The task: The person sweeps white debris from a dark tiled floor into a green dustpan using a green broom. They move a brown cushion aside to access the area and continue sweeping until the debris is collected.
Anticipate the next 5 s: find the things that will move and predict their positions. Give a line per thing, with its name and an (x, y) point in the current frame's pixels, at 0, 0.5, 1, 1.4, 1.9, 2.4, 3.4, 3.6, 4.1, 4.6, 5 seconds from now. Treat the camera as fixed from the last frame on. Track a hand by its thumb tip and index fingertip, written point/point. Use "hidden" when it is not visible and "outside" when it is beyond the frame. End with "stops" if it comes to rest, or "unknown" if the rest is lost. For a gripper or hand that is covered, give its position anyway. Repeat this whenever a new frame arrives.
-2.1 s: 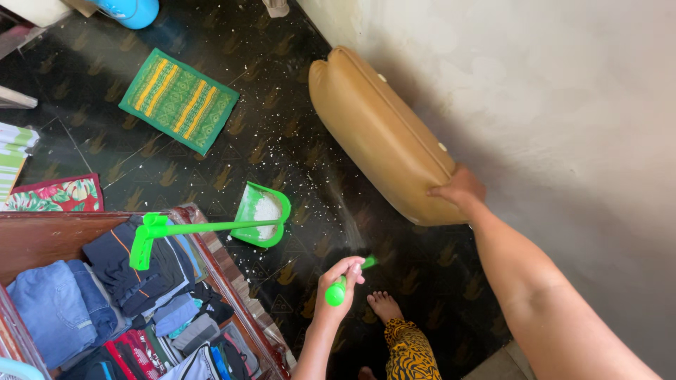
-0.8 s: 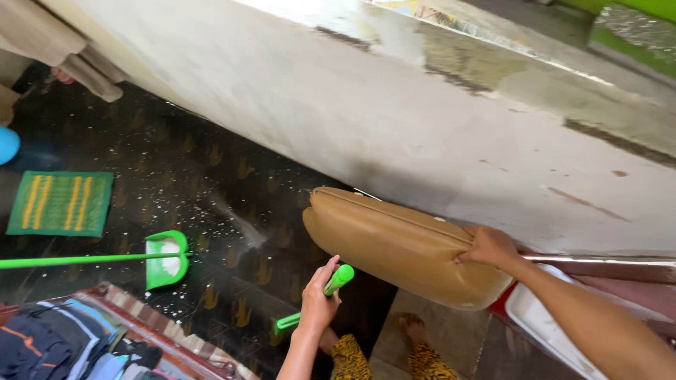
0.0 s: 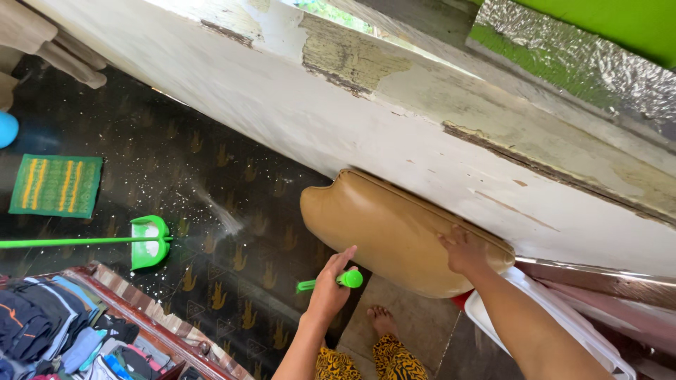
brown leather cushion: (399, 234) (402, 193) stops
green broom: (330, 282) (343, 267) (294, 238) (232, 236) (245, 230) (191, 194) (195, 192) (211, 199) (252, 179) (264, 183) (258, 190)
green long-handled dustpan: (139, 241) (139, 241) (139, 241) (139, 241) (139, 241) (139, 241) (133, 228) (132, 222) (149, 201) (168, 208) (173, 211)
left hand: (353, 274)/(353, 248) (375, 264)/(364, 230) (288, 284)/(258, 238) (172, 283)/(154, 265) (123, 248)/(103, 241) (121, 236)/(97, 238) (88, 222)/(82, 220) (87, 221)/(85, 217) (105, 207)/(102, 203) (131, 214)/(131, 206) (133, 222)/(136, 215)
right hand: (452, 260)/(439, 234) (362, 249)/(348, 254) (284, 233)/(282, 240) (243, 241)/(243, 248) (241, 233)/(240, 233) (202, 207)/(202, 208) (202, 196)/(206, 196) (217, 210)/(214, 211) (254, 188)/(253, 189) (268, 192)/(273, 193) (257, 190)/(259, 190)

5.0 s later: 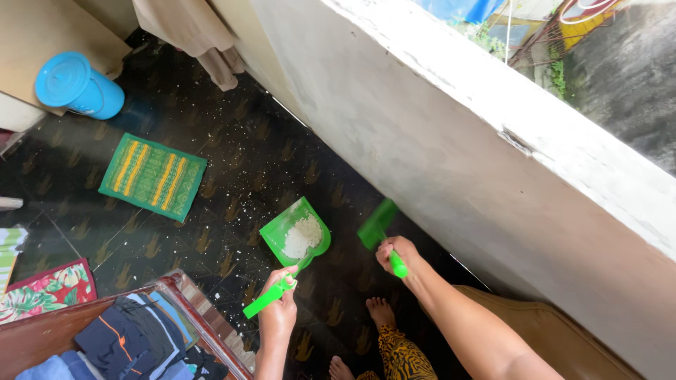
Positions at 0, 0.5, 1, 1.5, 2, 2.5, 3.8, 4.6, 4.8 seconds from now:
green broom: (387, 243) (386, 239) (354, 209) (346, 229) (365, 206) (359, 220) (308, 238) (249, 244) (244, 193)
green long-handled dustpan: (296, 241) (270, 240) (245, 237) (240, 237) (230, 232) (229, 225) (194, 216) (160, 195) (154, 193)
left hand: (290, 279)/(294, 271) (262, 283)/(263, 275) (239, 279)/(239, 273) (236, 267)/(235, 263) (235, 271)/(231, 265) (230, 278)/(228, 269) (158, 282)/(145, 278) (108, 243)/(99, 238) (103, 242)/(94, 241)
right hand: (385, 241)/(390, 244) (373, 231)/(379, 231) (348, 221)/(350, 219) (384, 255)/(376, 239) (387, 207)/(387, 208) (381, 225)/(376, 222) (322, 240)/(326, 244) (264, 239)/(262, 242) (257, 188)/(259, 187)

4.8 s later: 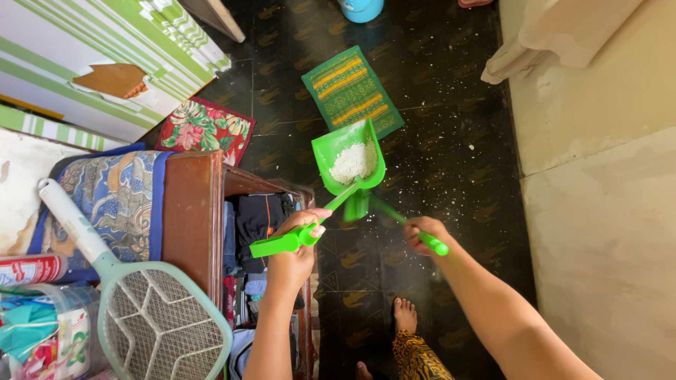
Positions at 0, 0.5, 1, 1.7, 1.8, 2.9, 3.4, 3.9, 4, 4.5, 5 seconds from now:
green broom: (393, 215) (376, 272) (374, 290) (396, 293) (425, 277) (411, 273) (422, 309) (405, 272) (412, 250) (408, 239) (422, 289)
green long-handled dustpan: (349, 167) (348, 163) (356, 163) (371, 168) (374, 169) (393, 178) (408, 143) (422, 143) (418, 138) (412, 136) (416, 133)
left hand: (319, 227)/(317, 225) (318, 218)/(315, 216) (316, 214)/(311, 212) (330, 213)/(328, 211) (332, 214)/(329, 212) (350, 202)/(356, 197) (358, 160)/(361, 156) (368, 155)/(372, 150) stops
right hand: (406, 224)/(410, 226) (396, 288)/(393, 278) (397, 312)/(395, 300) (420, 306)/(414, 301) (444, 293)/(437, 291) (411, 305)/(411, 295) (397, 359)/(412, 347) (396, 269)/(396, 268) (400, 260)/(399, 262) (404, 244)/(403, 245) (404, 272)/(408, 273)

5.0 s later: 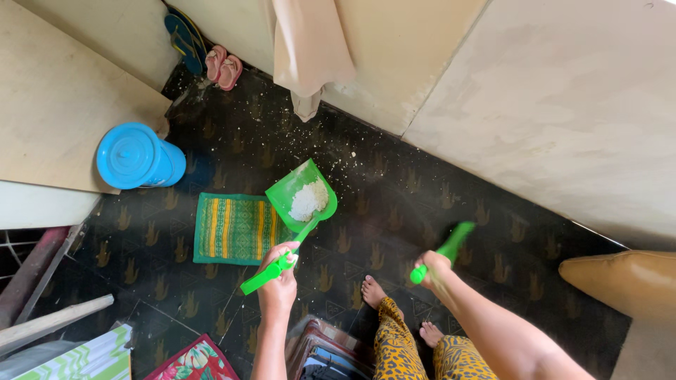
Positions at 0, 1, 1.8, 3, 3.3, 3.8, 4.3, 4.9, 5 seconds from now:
green broom: (441, 253) (451, 263) (450, 246) (349, 274) (345, 263) (335, 263) (325, 252) (305, 227) (322, 203)
green long-handled dustpan: (302, 204) (318, 206) (311, 218) (241, 260) (217, 280) (216, 278) (212, 271) (202, 268) (206, 264)
left hand: (293, 256)/(291, 249) (305, 255)/(305, 246) (296, 278)/(295, 271) (251, 326)/(245, 324) (231, 354)/(225, 358) (229, 351)/(222, 355) (228, 347)/(221, 350) (224, 341)/(216, 345) (226, 339)/(218, 342)
right hand: (419, 260)/(421, 257) (452, 277)/(454, 282) (426, 247)/(430, 249) (360, 291)/(363, 289) (359, 257)/(363, 259) (351, 258)/(357, 258) (339, 249)/(344, 250) (321, 221)/(324, 223) (336, 202)/(340, 203)

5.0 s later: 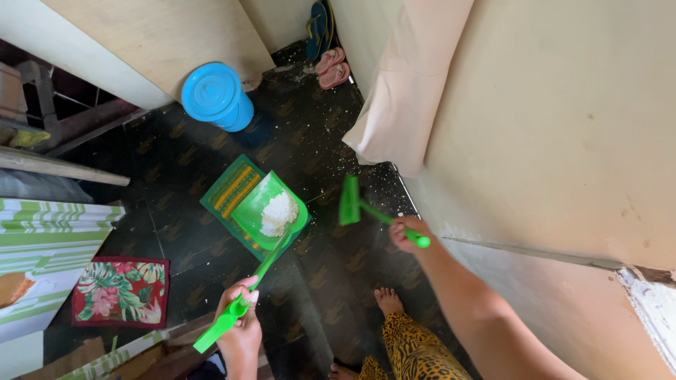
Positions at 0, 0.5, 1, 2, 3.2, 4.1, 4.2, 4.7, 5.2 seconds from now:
green broom: (378, 214) (390, 250) (417, 259) (400, 243) (406, 226) (377, 215) (376, 221) (392, 248) (410, 237)
green long-handled dustpan: (270, 221) (286, 220) (293, 221) (306, 210) (294, 158) (243, 191) (239, 194) (240, 219) (264, 253)
left hand: (255, 294)/(249, 294) (272, 286)/(267, 285) (276, 283)/(272, 283) (289, 264)/(289, 256) (269, 205)/(271, 198) (230, 249)/(227, 247) (228, 254)/(224, 252) (250, 285)/(246, 285) (275, 305)/(272, 302)
right hand: (391, 220)/(394, 224) (404, 261)/(408, 262) (430, 273)/(428, 270) (414, 267)/(414, 256) (405, 239)/(408, 245) (382, 218)/(381, 224) (379, 233)/(376, 236) (404, 255)/(407, 257) (419, 247)/(421, 248)

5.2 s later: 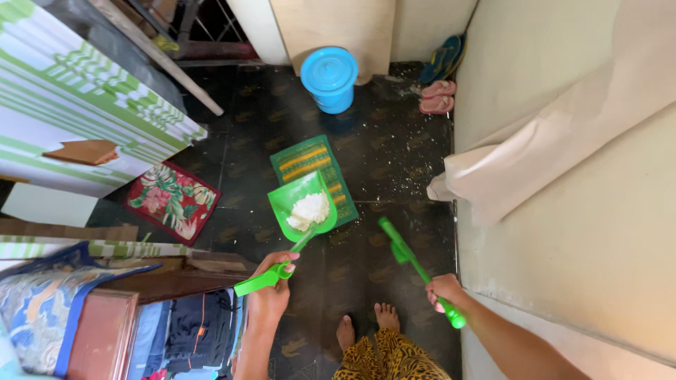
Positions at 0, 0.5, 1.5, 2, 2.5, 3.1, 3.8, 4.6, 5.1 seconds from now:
green broom: (419, 270) (396, 250) (262, 235) (265, 212) (261, 159) (225, 110) (227, 98) (274, 131) (232, 117)
green long-handled dustpan: (302, 215) (308, 224) (288, 191) (298, 161) (276, 107) (239, 56) (256, 63) (271, 78) (249, 93)
wooden door: (153, 53) (153, 53) (153, 53) (153, 53) (153, 53) outside outside outside outside
left hand: (288, 265)/(288, 260) (308, 261)/(307, 257) (280, 259)/(285, 249) (167, 187)/(157, 163) (191, 98)/(198, 95) (169, 64)/(152, 45) (164, 26)/(131, 13) (277, 105)/(273, 118) (263, 108)/(268, 117)
right hand: (423, 283)/(424, 286) (389, 248)/(382, 247) (304, 213)/(295, 220) (294, 174)/(287, 182) (280, 115)/(278, 119) (246, 81)/(253, 80) (249, 81)/(249, 87) (252, 95)/(252, 103) (257, 115)/(261, 124)

